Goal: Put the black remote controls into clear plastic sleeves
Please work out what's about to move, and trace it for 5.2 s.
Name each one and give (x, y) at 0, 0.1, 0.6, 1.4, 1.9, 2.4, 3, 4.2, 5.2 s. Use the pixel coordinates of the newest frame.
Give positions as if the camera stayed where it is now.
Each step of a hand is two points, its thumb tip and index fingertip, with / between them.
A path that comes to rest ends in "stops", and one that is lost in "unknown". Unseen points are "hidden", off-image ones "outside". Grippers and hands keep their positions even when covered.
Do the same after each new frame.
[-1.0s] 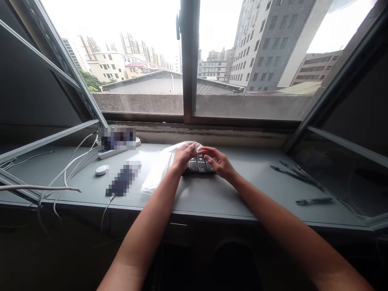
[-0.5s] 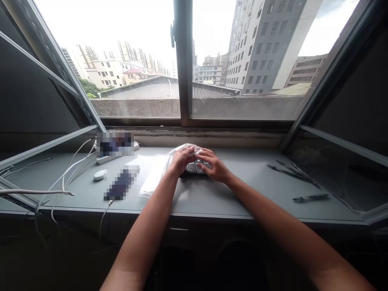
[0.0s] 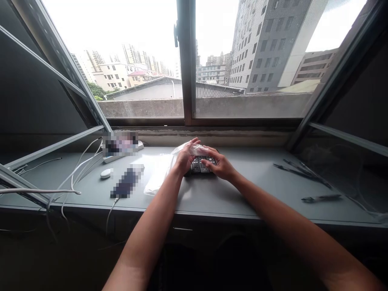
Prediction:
clear plastic sleeve: (189, 149) (190, 150) (187, 147) (186, 153) (185, 149) (185, 146) (180, 147) stops
left hand: (193, 142)/(197, 139) (192, 140)/(197, 139) (180, 140)/(187, 138) (168, 146)/(174, 143) (170, 137)/(181, 136) (194, 141)/(199, 144) (176, 140)/(177, 141) stops
right hand: (202, 162)/(198, 152) (202, 162)/(197, 151) (201, 164)/(195, 153) (200, 168)/(195, 152) (203, 160)/(196, 148) (207, 153)/(197, 147) (218, 155)/(216, 149) (219, 145)/(215, 146) (221, 144)/(214, 145)

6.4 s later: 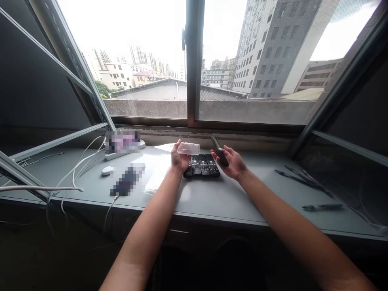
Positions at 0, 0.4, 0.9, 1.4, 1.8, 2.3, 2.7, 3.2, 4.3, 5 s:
clear plastic sleeve: (184, 149) (184, 149) (184, 149) (184, 149) (184, 149) (184, 149) (179, 148) (183, 146) (184, 141) (195, 143)
black remote control: (219, 151) (218, 150) (218, 152) (216, 150) (217, 151) (215, 148) (208, 155) (202, 156) (195, 149) (198, 148)
left hand: (181, 140)/(182, 143) (181, 140)/(182, 143) (181, 140)/(183, 143) (181, 140)/(182, 143) (181, 140)/(182, 143) (181, 140)/(182, 143) (175, 141)/(177, 143) (192, 142)/(193, 143) (195, 144)/(194, 139) (207, 154)/(207, 146)
right hand: (224, 147)/(219, 147) (219, 149)/(216, 149) (214, 155)/(216, 150) (213, 155)/(212, 151) (215, 149)/(216, 151) (213, 153)/(212, 151) (212, 152)/(208, 148) (207, 157)/(204, 155) (206, 159)/(205, 155) (206, 161)/(206, 153)

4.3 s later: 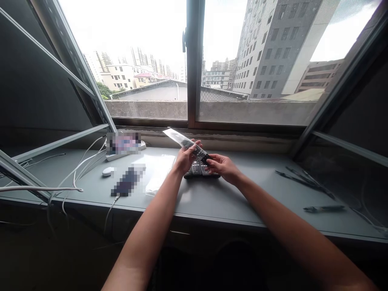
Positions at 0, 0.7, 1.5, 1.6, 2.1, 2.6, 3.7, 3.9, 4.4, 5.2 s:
clear plastic sleeve: (184, 142) (196, 144) (198, 153) (197, 156) (197, 154) (201, 152) (200, 152) (198, 150) stops
left hand: (196, 145)/(194, 140) (208, 155)/(207, 147) (196, 145)/(199, 143) (191, 145)/(195, 142) (191, 145)/(195, 142) (199, 145)/(202, 144) (193, 142)/(194, 142) (193, 142)/(193, 140) (190, 140)/(190, 138) (192, 141)/(194, 142)
right hand: (206, 160)/(205, 156) (206, 162)/(206, 154) (207, 165)/(206, 158) (206, 167)/(204, 160) (208, 163)/(208, 152) (205, 161)/(204, 152) (207, 162)/(202, 153) (208, 161)/(205, 153) (211, 154)/(206, 153) (208, 159)/(207, 152)

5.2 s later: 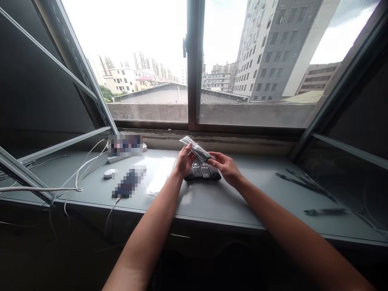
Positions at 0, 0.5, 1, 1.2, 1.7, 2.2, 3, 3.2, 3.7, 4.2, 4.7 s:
clear plastic sleeve: (198, 150) (200, 150) (220, 145) (228, 147) (220, 168) (223, 175) stops
black remote control: (198, 150) (200, 150) (220, 145) (228, 147) (220, 168) (221, 173) stops
clear plastic sleeve: hidden hidden hidden hidden hidden hidden hidden hidden (172, 173) (173, 170) (184, 153)
left hand: (192, 143)/(194, 144) (196, 146)/(194, 145) (191, 146)/(188, 143) (192, 146)/(190, 144) (188, 145)/(188, 145) (190, 154)/(188, 153) (182, 156)/(175, 140) (183, 158)/(179, 147) (178, 164)/(179, 163) (178, 163)/(179, 158) (184, 151)/(187, 142)
right hand: (208, 161)/(207, 154) (210, 158)/(210, 159) (232, 144)/(234, 144) (236, 144)/(236, 145) (225, 173)/(225, 173) (221, 169)/(223, 174) (224, 156)/(224, 167) (223, 157)/(223, 168) stops

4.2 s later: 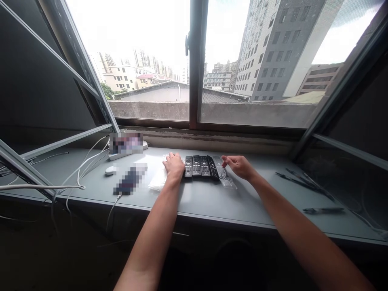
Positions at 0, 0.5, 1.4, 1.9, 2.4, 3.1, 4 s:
clear plastic sleeve: (173, 168) (185, 151) (207, 159) (200, 154) (200, 149) (191, 151) (195, 152)
left hand: (179, 161)/(180, 156) (185, 149)/(188, 140) (190, 140)/(199, 141) (191, 145)/(188, 141) (193, 144)/(193, 142) (199, 149)/(201, 146) (202, 149)/(205, 146)
right hand: (222, 157)/(223, 167) (222, 156)/(223, 166) (210, 160)/(207, 160) (209, 163)/(209, 160) (215, 157)/(216, 157) (217, 160)/(212, 154) (211, 167)/(206, 156)

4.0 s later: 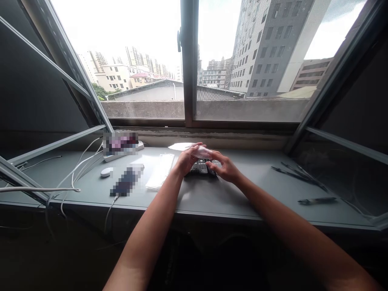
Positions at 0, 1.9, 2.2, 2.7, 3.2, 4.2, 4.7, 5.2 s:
clear plastic sleeve: (191, 150) (188, 150) (189, 152) (189, 154) (188, 153) (181, 149) (181, 147) (176, 146)
black remote control: (211, 168) (211, 168) (211, 168) (211, 168) (211, 168) (211, 167) (211, 153) (218, 147)
left hand: (198, 146)/(201, 144) (174, 143)/(182, 139) (170, 144)/(179, 140) (171, 146)/(178, 142) (167, 148)/(174, 142) (178, 142)/(180, 142) (182, 139)/(183, 139) (178, 139)/(178, 139)
right hand: (207, 164)/(202, 154) (208, 162)/(200, 155) (209, 161)/(201, 155) (210, 160)/(202, 156) (213, 155)/(205, 154) (208, 182)/(202, 164) (213, 153)/(210, 151) (221, 151)/(224, 143)

